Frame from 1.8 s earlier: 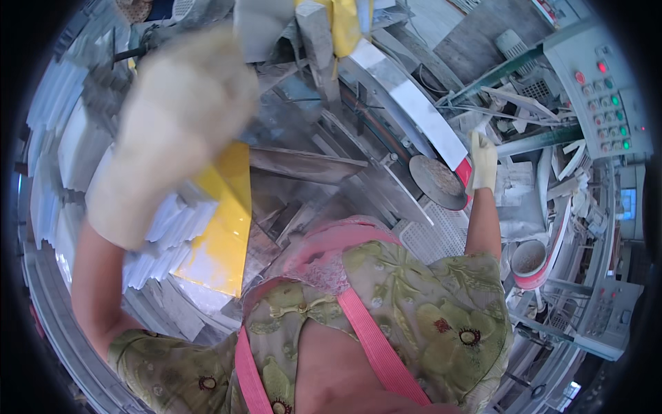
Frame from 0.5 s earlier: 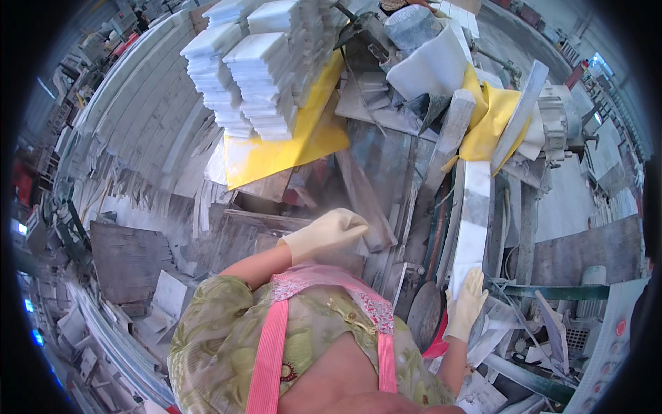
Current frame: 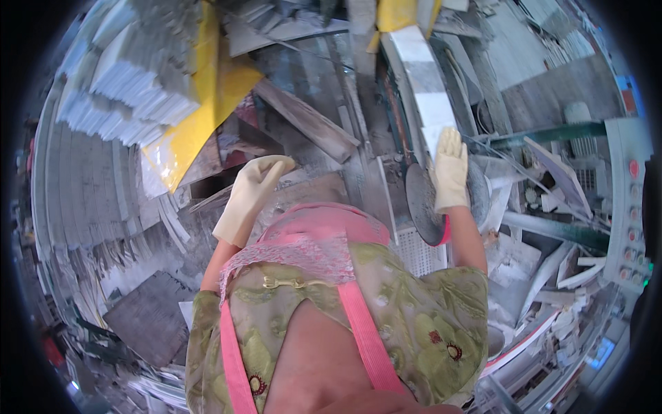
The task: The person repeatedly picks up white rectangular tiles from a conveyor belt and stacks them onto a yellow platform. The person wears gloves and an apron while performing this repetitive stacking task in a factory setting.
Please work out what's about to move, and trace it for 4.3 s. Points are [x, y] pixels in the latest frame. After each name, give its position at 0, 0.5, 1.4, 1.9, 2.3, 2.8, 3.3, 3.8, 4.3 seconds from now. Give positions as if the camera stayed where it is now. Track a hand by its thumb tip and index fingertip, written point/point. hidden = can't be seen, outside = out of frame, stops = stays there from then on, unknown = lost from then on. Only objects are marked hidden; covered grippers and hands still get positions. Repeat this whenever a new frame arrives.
white marble tile: [441, 141] [340, 100] [176, 156] [168, 153] [164, 154] [179, 162] [179, 159] [189, 159] [194, 173]
white marble tile: [434, 109] [434, 109] [438, 121] [412, 89] [166, 137] [182, 157] [184, 152] [187, 152] [193, 160]
grey marble tile: [424, 78] [424, 78] [424, 78] [424, 78] [424, 78] [424, 78] [437, 103] [314, 43] outside
left hand: [281, 166]/[288, 165] [226, 172]/[235, 165] [173, 145]/[181, 154] [173, 141]/[176, 144] [167, 139]/[180, 157] [175, 160]/[177, 169] [181, 149]/[177, 165] [190, 150]/[180, 166] [192, 165]/[181, 183]
right hand: [435, 157]/[446, 130] [344, 107]/[344, 107] [431, 146]/[439, 115] [404, 97]/[406, 98] [174, 141]/[182, 139] [285, 107]/[279, 99] [432, 120]/[440, 102] [332, 41]/[338, 42] outside

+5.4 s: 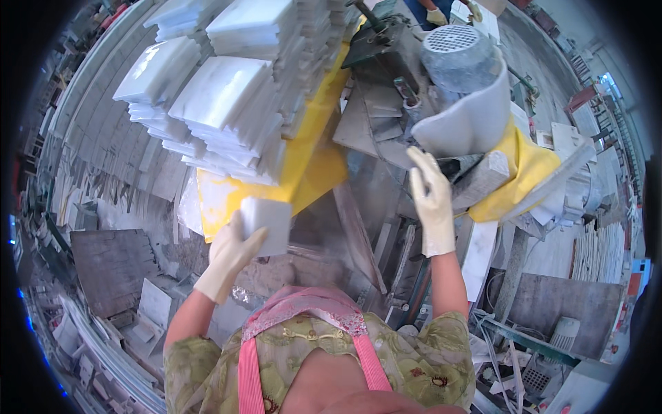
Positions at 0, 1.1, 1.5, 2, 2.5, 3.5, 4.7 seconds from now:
white marble tile: [262, 226] outside outside outside outside hidden hidden
white marble tile: [266, 226] outside outside outside outside hidden hidden
left hand: [266, 225]/[243, 214] outside outside outside outside [288, 234]/[289, 247] [297, 217]/[300, 205]
right hand: [414, 170]/[411, 153] [483, 173]/[494, 155] [475, 163]/[484, 150] [474, 162]/[482, 149] [473, 158]/[480, 148] [416, 329]/[429, 324] [440, 332]/[450, 328]

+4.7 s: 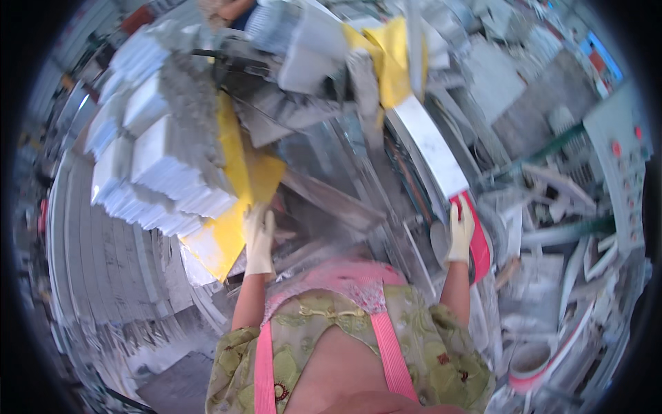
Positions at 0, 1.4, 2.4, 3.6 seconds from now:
white marble tile: [451, 182] [443, 161] [231, 226] [204, 249]
left hand: [268, 212]/[265, 203] [276, 216]/[272, 214] [245, 227]/[238, 223] [217, 239]/[210, 244]
right hand: [455, 205]/[460, 196] [436, 163]/[436, 138] [237, 247]/[239, 232] [404, 131]/[413, 114]

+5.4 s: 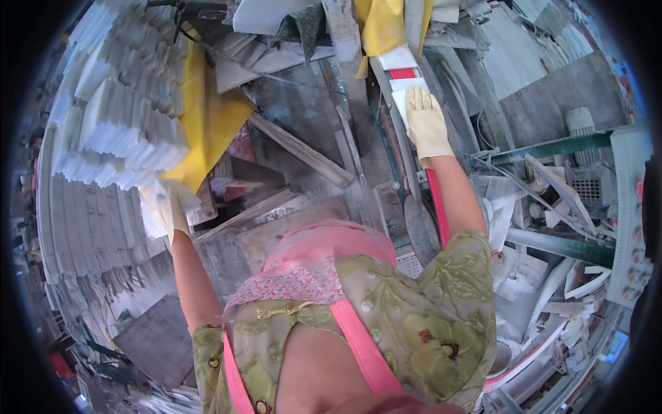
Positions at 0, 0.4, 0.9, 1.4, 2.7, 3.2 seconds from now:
white marble tile: [410, 101] [408, 94] [245, 146] [180, 183] [170, 187] [170, 189]
left hand: [171, 185]/[169, 187] [173, 178]/[170, 180] [166, 190]/[177, 199] [157, 193]/[173, 201] [181, 190]/[174, 202] [173, 190]/[167, 193]
right hand: [411, 114]/[412, 88] [409, 100]/[414, 81] [246, 141]/[254, 140] [170, 205]/[179, 186] [199, 210]/[170, 174] [202, 210]/[176, 181]

